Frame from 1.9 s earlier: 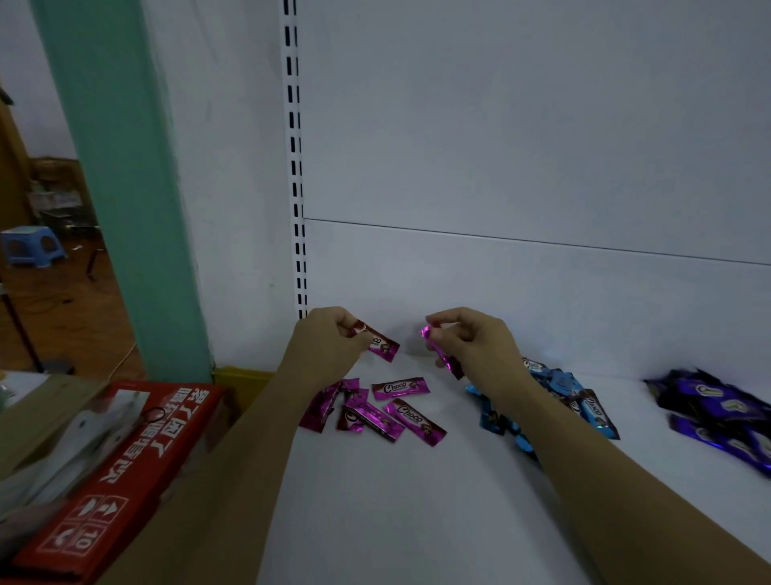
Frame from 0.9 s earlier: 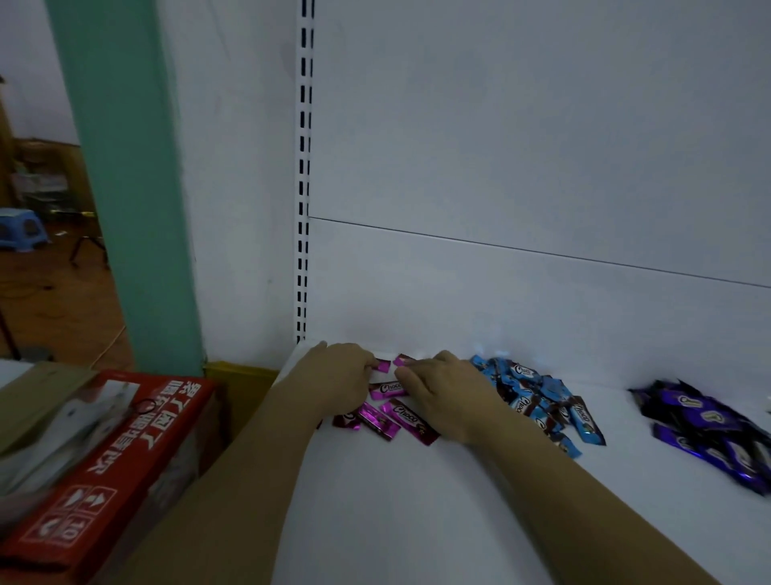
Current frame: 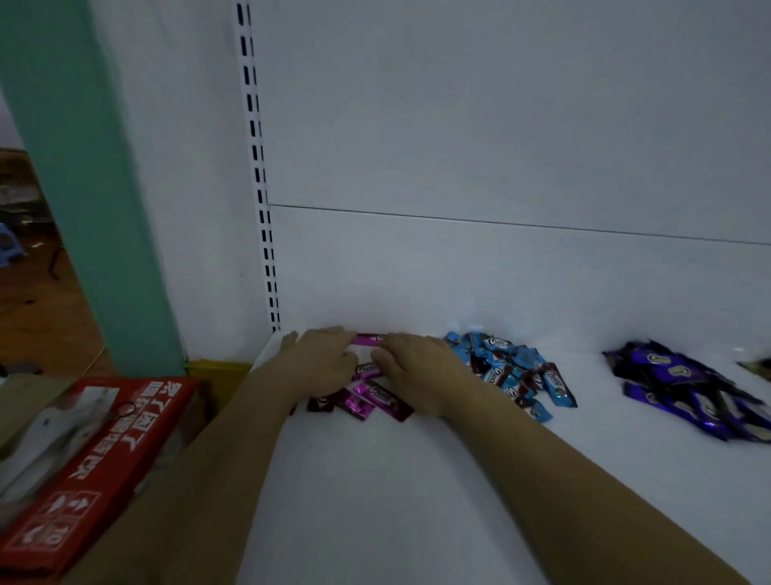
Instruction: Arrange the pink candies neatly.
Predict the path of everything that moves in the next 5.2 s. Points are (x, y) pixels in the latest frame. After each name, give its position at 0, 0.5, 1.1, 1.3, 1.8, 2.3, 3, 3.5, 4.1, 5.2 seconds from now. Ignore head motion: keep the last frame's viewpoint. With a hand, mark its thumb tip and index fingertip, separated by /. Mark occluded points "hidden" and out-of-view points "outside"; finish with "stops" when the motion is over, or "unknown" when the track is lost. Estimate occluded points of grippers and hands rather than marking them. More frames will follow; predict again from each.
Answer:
pink Choco candy: (367, 370) (365, 372) (371, 362) (373, 359) (377, 345) (382, 329) (402, 322) (363, 359) (388, 349) (376, 353)
pink Choco candy: hidden hidden (333, 376) (342, 387) (342, 379) (341, 332) (352, 348) (339, 362) (344, 363) (356, 353)
left hand: (351, 350)/(361, 333) (305, 358)/(335, 340) (340, 385)/(334, 358) (346, 374)/(341, 360) (360, 372)/(352, 366) (337, 302)/(343, 320) (337, 331)/(346, 320) (361, 332)/(356, 315) (334, 336)/(343, 339) (332, 361)/(345, 356)
right hand: (376, 349)/(379, 360) (377, 364)/(363, 349) (374, 358)/(374, 352) (386, 352)/(377, 347) (390, 341)/(387, 337) (394, 333)/(388, 328) (416, 320)/(409, 307) (373, 342)/(366, 346) (400, 330)/(399, 331) (387, 370)/(371, 352)

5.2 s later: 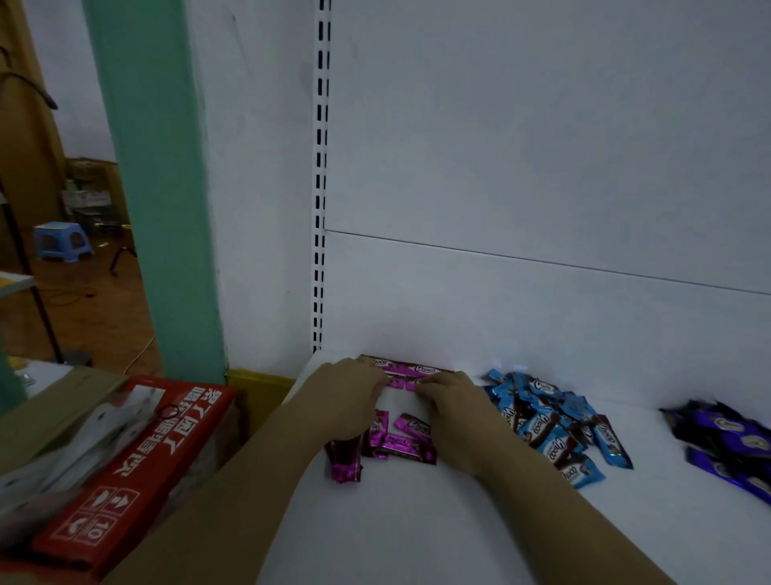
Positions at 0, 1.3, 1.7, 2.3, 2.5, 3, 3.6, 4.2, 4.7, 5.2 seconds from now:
pink Choco candy: (414, 427) (420, 429) (426, 429) (424, 396) (419, 401) (413, 406) (416, 394) (416, 396) (425, 405) (425, 405)
pink Choco candy: (377, 432) (377, 432) (380, 432) (372, 380) (379, 397) (390, 404) (397, 393) (395, 398) (403, 422) (403, 422)
pink Choco candy: (346, 461) (346, 461) (346, 461) (346, 461) (346, 461) (346, 461) (346, 461) (346, 461) (348, 454) (366, 453)
left hand: (371, 388)/(383, 383) (395, 416)/(380, 411) (411, 426)/(354, 416) (370, 362)/(376, 368) (383, 382)/(379, 376) (382, 402)/(391, 396) (389, 400)/(396, 380) (390, 397)/(396, 380) (340, 453)/(361, 407) (354, 429)/(353, 433)
right hand: (425, 403)/(409, 381) (417, 431)/(421, 413) (420, 431)/(432, 429) (434, 390)/(440, 411) (430, 385)/(427, 385) (417, 414)/(412, 419) (410, 414)/(420, 418) (405, 418)/(418, 418) (400, 463)/(386, 430) (414, 441)/(407, 435)

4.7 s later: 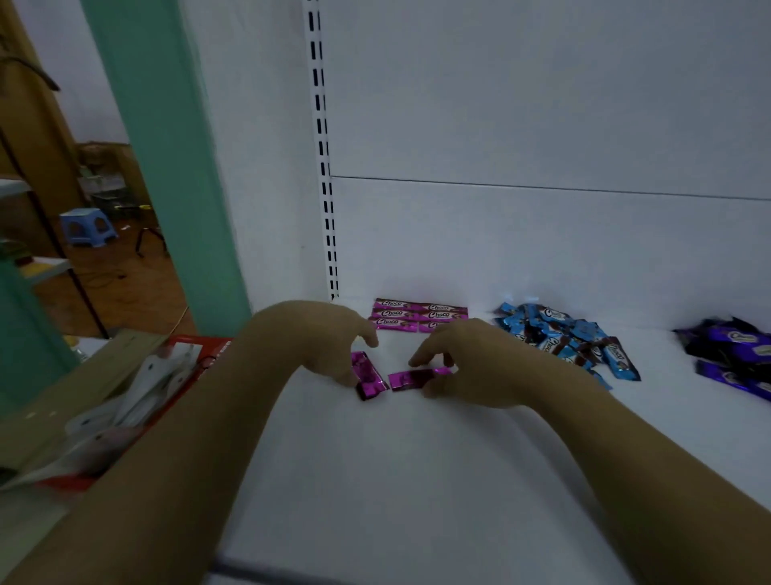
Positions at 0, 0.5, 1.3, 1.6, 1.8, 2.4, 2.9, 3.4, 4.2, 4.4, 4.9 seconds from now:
pink Choco candy: (418, 379) (431, 369) (457, 317) (459, 327) (470, 311) (441, 350) (431, 341) (433, 340) (430, 337) (429, 337) (443, 337)
pink Choco candy: (367, 375) (383, 372) (400, 293) (397, 294) (404, 305) (400, 350) (405, 337) (409, 339) (403, 335) (407, 336) (401, 333)
left hand: (362, 378)/(378, 340) (372, 357)/(372, 361) (389, 277)/(384, 251) (382, 271)/(380, 241) (388, 276)/(393, 256) (406, 314)/(416, 309) (392, 334)/(401, 332) (394, 330)/(405, 331) (403, 332)/(409, 319) (403, 332)/(410, 327) (388, 359)/(396, 337)
right hand: (416, 383)/(402, 358) (428, 364)/(422, 360) (456, 314)/(454, 312) (459, 332)/(467, 307) (470, 313)/(462, 279) (449, 335)/(457, 310) (442, 337)/(423, 334) (444, 341)/(424, 331) (437, 343)/(431, 321) (433, 347)/(425, 337) (420, 343)/(417, 324)

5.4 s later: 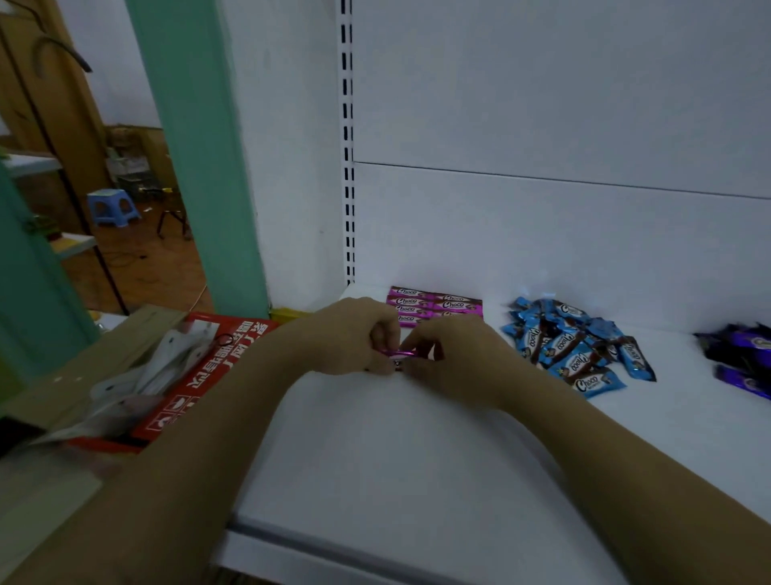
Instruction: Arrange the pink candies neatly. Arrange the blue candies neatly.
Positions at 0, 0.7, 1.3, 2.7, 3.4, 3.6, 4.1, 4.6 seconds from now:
pink Choco candy: (399, 358) (414, 312) (418, 333) (410, 332) stops
blue Choco candy: hidden hidden hidden (580, 318) (570, 325) (554, 318) (572, 302) (573, 285)
blue Choco candy: hidden hidden hidden (625, 331) (599, 331) (604, 305) (586, 305) (600, 314)
left hand: (393, 369)/(396, 351) (418, 304)/(422, 300) (410, 327)/(418, 324) (600, 324)/(575, 313) (566, 328)/(565, 318) (555, 326)/(562, 309) (566, 298)/(558, 304) (566, 270)/(570, 275)
right hand: (399, 361)/(397, 351) (403, 378)/(407, 353) (423, 415)/(402, 349) (606, 331)/(589, 319) (576, 340)/(575, 327) (589, 309)/(595, 310) (584, 302)/(564, 293) (575, 314)/(568, 310)

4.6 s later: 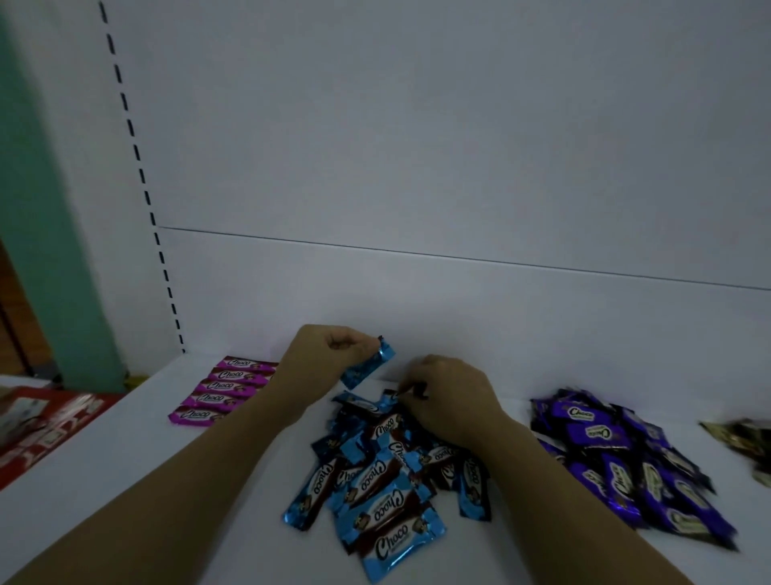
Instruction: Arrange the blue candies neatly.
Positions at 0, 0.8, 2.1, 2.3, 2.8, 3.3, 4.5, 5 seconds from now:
blue Choco candy: (367, 363) (376, 368) (389, 385) (376, 383) stops
blue Choco candy: hidden hidden hidden hidden (388, 410) (373, 425) (377, 373) (348, 360)
blue Choco candy: hidden hidden hidden hidden (430, 424) (435, 448) (426, 393) (439, 385)
left hand: (375, 342)/(377, 349) (365, 361)/(377, 358) (378, 385)/(392, 379) (378, 387)/(387, 373) (404, 434)/(400, 408) (383, 439)/(387, 418) (375, 378)/(370, 384) (369, 367)/(356, 374)
right hand: (396, 387)/(396, 382) (408, 380)/(399, 371) (434, 394)/(416, 383) (440, 373)/(424, 360) (432, 423)/(418, 410) (403, 456)/(404, 421) (453, 390)/(455, 399) (459, 384)/(464, 393)

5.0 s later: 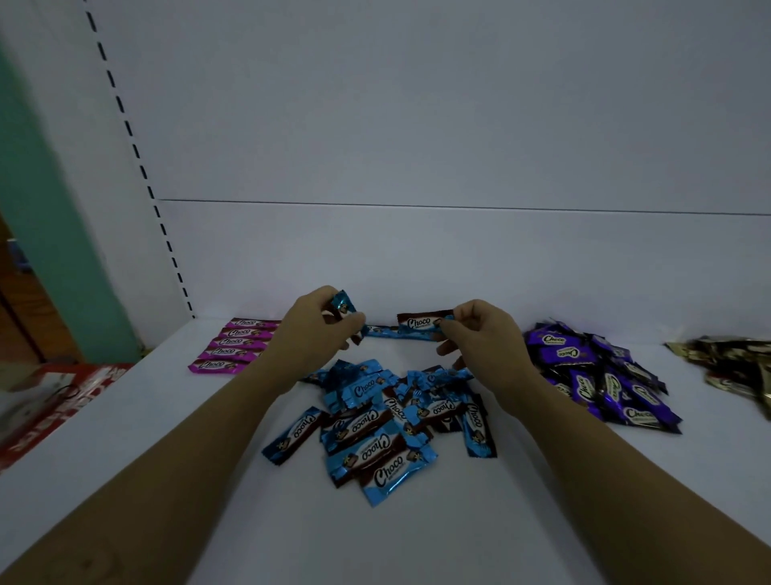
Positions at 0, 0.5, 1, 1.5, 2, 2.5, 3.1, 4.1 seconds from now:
blue Choco candy: (346, 314) (373, 347) (380, 361) (377, 351) (384, 344) (371, 341) stops
blue Choco candy: (425, 321) (423, 353) (413, 361) (398, 348) (405, 345) (396, 343) stops
blue Choco candy: hidden hidden hidden hidden hidden hidden (341, 374) (347, 332)
blue Choco candy: hidden hidden hidden hidden hidden hidden (367, 377) (391, 320)
left hand: (362, 310)/(351, 317) (362, 328)/(374, 328) (369, 349)/(380, 352) (366, 350)/(381, 347) (371, 352)/(384, 338) (360, 350)/(372, 337) (332, 362)/(361, 358) (333, 312)/(336, 328)
right hand: (443, 319)/(448, 326) (440, 339)/(456, 336) (425, 361)/(410, 351) (408, 356)/(396, 339) (406, 357)/(400, 351) (403, 353)/(388, 332) (366, 375)/(361, 365) (409, 299)/(412, 318)

